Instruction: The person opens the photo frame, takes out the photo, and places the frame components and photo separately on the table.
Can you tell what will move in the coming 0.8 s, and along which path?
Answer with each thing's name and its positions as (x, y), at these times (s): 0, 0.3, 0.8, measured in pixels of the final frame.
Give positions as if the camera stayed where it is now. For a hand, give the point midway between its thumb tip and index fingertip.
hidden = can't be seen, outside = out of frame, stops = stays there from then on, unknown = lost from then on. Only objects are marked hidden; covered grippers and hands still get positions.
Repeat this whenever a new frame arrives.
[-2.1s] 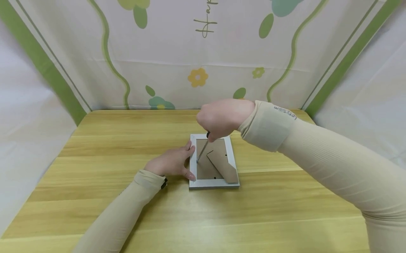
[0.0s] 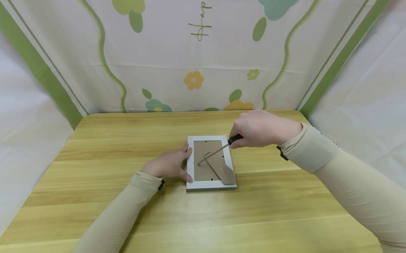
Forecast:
screwdriver with black and yellow handle: (226, 145) (223, 145) (210, 141)
right hand: (237, 148) (233, 148) (220, 142)

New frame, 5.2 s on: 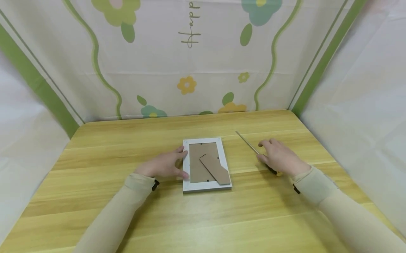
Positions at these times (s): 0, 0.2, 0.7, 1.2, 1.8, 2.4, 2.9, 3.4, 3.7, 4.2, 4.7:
left hand: (188, 164) (189, 150) (192, 143) (183, 147) (188, 165) (189, 178) (183, 169) (185, 166) (185, 169) stops
right hand: (259, 153) (247, 161) (232, 178) (231, 172) (229, 147) (223, 147) (235, 139) (260, 151) (262, 158) (262, 160) (267, 151)

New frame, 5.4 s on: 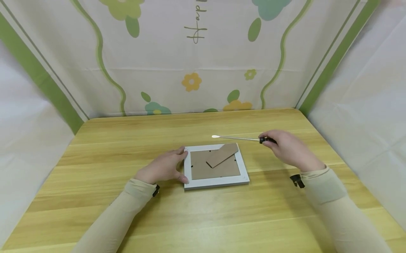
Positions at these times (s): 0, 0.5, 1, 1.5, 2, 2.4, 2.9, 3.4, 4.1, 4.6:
screwdriver with black and yellow handle: (254, 139) (240, 153) (232, 157) (230, 158) (230, 157) (230, 157) (229, 158) (228, 154) (213, 146) (202, 145)
right hand: (263, 142) (248, 154) (242, 158) (240, 157) (239, 157) (239, 157) (239, 157) (239, 155) (228, 143) (217, 133)

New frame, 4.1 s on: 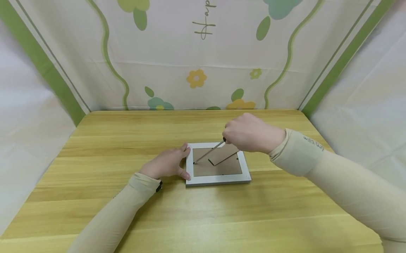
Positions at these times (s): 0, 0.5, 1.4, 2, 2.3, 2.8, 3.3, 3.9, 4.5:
screwdriver with black and yellow handle: (220, 143) (211, 142) (217, 141) (233, 151) stops
right hand: (235, 142) (225, 131) (229, 143) (243, 152) stops

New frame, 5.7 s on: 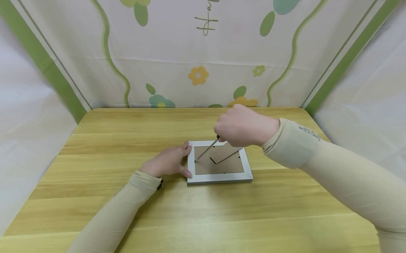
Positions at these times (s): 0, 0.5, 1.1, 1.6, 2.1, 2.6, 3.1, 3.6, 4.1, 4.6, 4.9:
screwdriver with black and yellow handle: (215, 141) (208, 141) (199, 146) (197, 148) (205, 140) (226, 135) (235, 150) (240, 155) (239, 156) stops
right hand: (228, 140) (218, 135) (200, 131) (197, 133) (213, 136) (240, 136) (243, 150) (247, 155) (248, 156) stops

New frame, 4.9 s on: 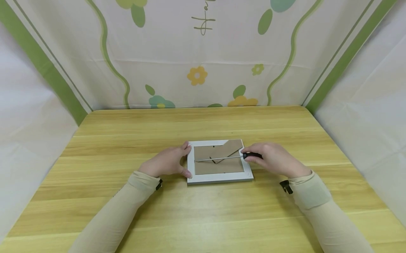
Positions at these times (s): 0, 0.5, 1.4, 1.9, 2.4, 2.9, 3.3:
screwdriver with black and yellow handle: (237, 157) (235, 157) (212, 148) (191, 160) (190, 163) (191, 162) (204, 135)
right hand: (245, 157) (243, 158) (230, 143) (193, 140) (182, 143) (186, 144) (214, 129)

